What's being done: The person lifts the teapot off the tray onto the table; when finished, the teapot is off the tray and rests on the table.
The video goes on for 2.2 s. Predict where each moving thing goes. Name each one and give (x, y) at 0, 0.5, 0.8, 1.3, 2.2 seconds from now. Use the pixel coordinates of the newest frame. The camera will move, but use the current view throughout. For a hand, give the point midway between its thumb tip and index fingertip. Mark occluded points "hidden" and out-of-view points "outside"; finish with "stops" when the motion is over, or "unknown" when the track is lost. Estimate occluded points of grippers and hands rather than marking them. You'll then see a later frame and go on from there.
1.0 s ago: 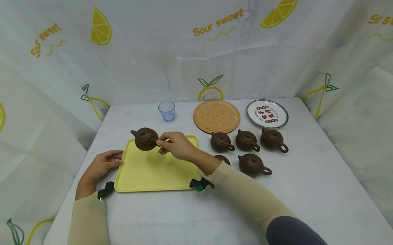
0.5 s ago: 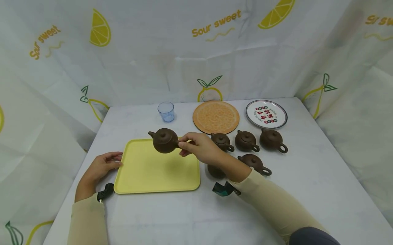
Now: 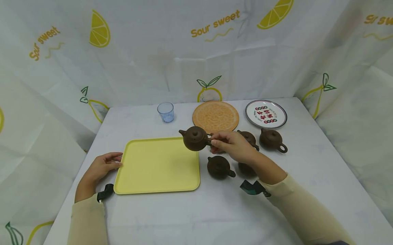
brown clay teapot: (195, 138) (221, 139) (240, 140) (263, 146) (281, 159)
right hand: (215, 144) (243, 144) (262, 147) (285, 155) (303, 171)

